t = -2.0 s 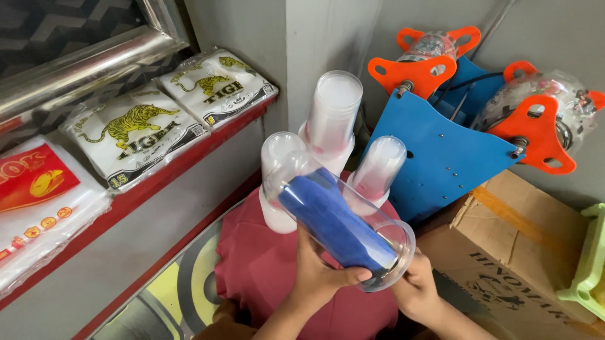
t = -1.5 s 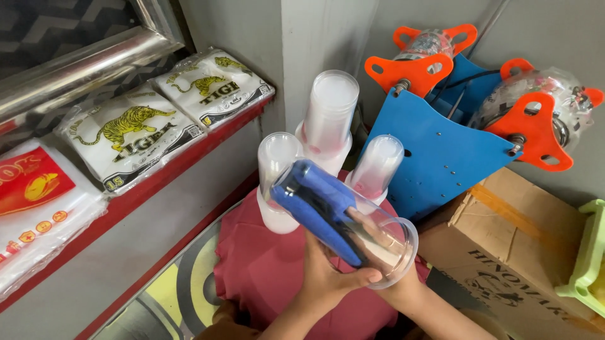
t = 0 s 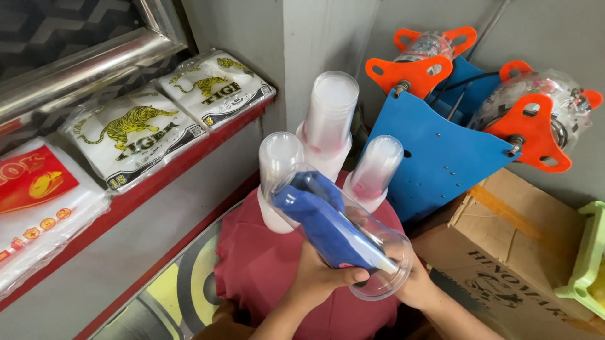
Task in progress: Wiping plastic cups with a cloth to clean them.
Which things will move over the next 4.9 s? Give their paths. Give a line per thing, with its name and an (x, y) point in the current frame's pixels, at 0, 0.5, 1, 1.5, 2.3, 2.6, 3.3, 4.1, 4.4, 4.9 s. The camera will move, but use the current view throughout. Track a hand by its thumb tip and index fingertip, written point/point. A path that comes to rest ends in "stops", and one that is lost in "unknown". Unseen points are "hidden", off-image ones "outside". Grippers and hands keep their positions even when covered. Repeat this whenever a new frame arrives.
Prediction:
clear plastic cup: (340, 231) (341, 227) (343, 230) (341, 223) (345, 227) (341, 225) (337, 222) (334, 223) (337, 224) (342, 219)
blue cloth with black trim: (329, 222) (316, 213) (334, 224) (318, 209) hidden hidden (316, 206) (322, 219) (314, 209) (334, 212)
left hand: (366, 271)/(361, 223) (370, 265)/(363, 224) (361, 270)/(343, 205) (376, 273)/(351, 212) (379, 278)/(367, 223) (370, 278)/(360, 222) (369, 268)/(341, 211) (362, 265)/(351, 214) (370, 263)/(355, 213) (365, 272)/(348, 202)
right hand: (341, 274)/(344, 252) (353, 285)/(353, 263) (346, 323)/(343, 303) (362, 281)/(353, 259) unknown

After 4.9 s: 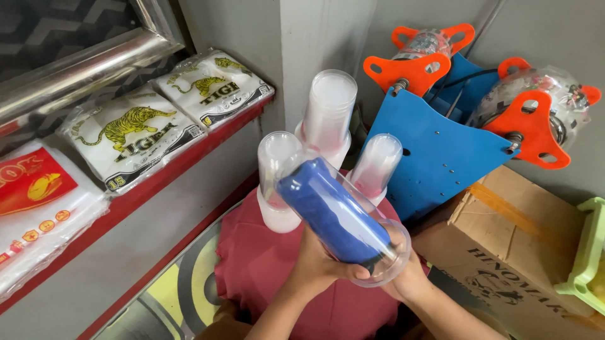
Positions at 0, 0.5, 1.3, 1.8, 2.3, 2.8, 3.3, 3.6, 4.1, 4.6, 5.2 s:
clear plastic cup: (342, 218) (341, 223) (303, 209) (340, 206) (403, 199) (403, 137) (377, 166) (370, 163) stops
blue cloth with black trim: (334, 212) (319, 206) (369, 247) (352, 271) stops
clear plastic cup: (280, 159) (280, 159) (280, 159) (280, 159) (280, 159) (280, 159) (280, 159) (280, 159) (260, 176) (255, 172) (232, 167)
left hand: (365, 271)/(348, 202) (372, 263)/(344, 208) (347, 247)/(291, 180) (362, 246)/(318, 183) (405, 214)/(370, 165) (383, 192)/(370, 141) (366, 211)/(356, 173) (341, 203)/(330, 192) (293, 224)/(261, 178) (299, 221)/(253, 178) (286, 209)/(238, 167)
right hand: (381, 257)/(369, 219) (380, 253)/(377, 238) (379, 226)/(365, 234) (374, 223)/(368, 224) (401, 214)/(409, 183) (405, 168)/(403, 145) (390, 189)/(391, 164) (405, 186)/(412, 175) (292, 217)/(306, 174) (274, 208)/(311, 163) (247, 192)/(296, 144)

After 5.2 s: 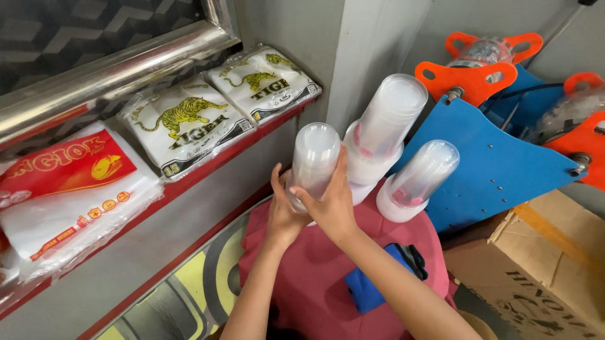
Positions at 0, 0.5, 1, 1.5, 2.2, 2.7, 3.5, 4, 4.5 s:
clear plastic cup: (313, 165) (307, 163) (304, 166) (308, 170) (307, 170) (305, 174) (303, 177) stops
left hand: (326, 209)/(281, 162) (326, 210)/(288, 165) (337, 201)/(286, 170) (339, 202)/(291, 169) (337, 203)/(293, 170) (337, 205)/(294, 170) (331, 215)/(296, 172) stops
right hand: (290, 188)/(344, 144) (293, 178)/(340, 127) (289, 151)/(304, 118) (298, 158)/(307, 117) (302, 163)/(304, 131) (296, 163)/(300, 128) (296, 153)/(317, 129) (297, 161)/(310, 130) (312, 169)/(283, 145)

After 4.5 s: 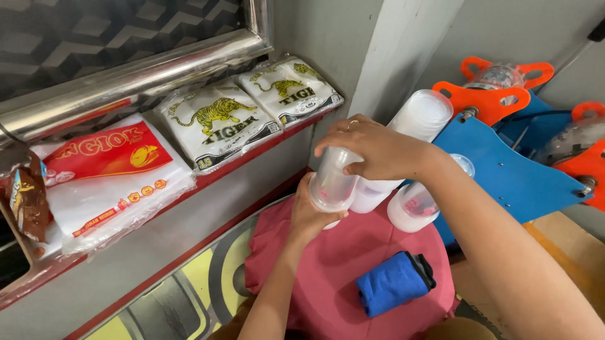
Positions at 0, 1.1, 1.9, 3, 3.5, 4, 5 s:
blue cloth with black trim: (394, 282) (394, 282) (388, 295) (424, 255) (431, 250) (411, 260) (436, 257)
clear plastic cup: (337, 175) (422, 223) (375, 249) (396, 257) (399, 252) (388, 260) (387, 260)
left hand: (348, 217)/(315, 174) (336, 210)/(302, 174) (399, 243)/(371, 205) (401, 235)/(395, 210) (406, 241)/(383, 202) (392, 233)/(386, 209) (379, 219)/(384, 211)
right hand: (339, 171)/(313, 147) (413, 228)/(416, 170) (394, 320)/(371, 279) (426, 241)/(430, 209) (432, 235)/(448, 200) (410, 253)/(429, 217) (443, 228)/(438, 212)

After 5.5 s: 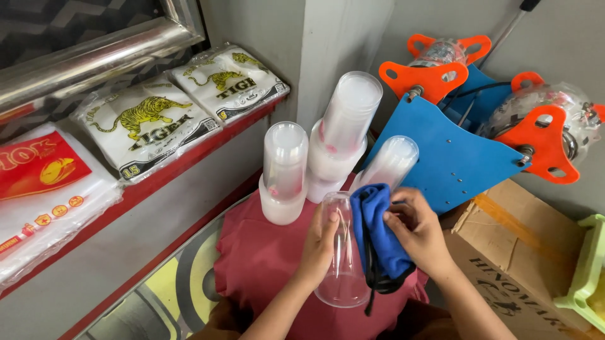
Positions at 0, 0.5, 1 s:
blue cloth with black trim: (380, 238) (364, 224) (371, 234)
right hand: (387, 214)/(390, 200) (354, 237)/(369, 204) (366, 229)/(378, 199)

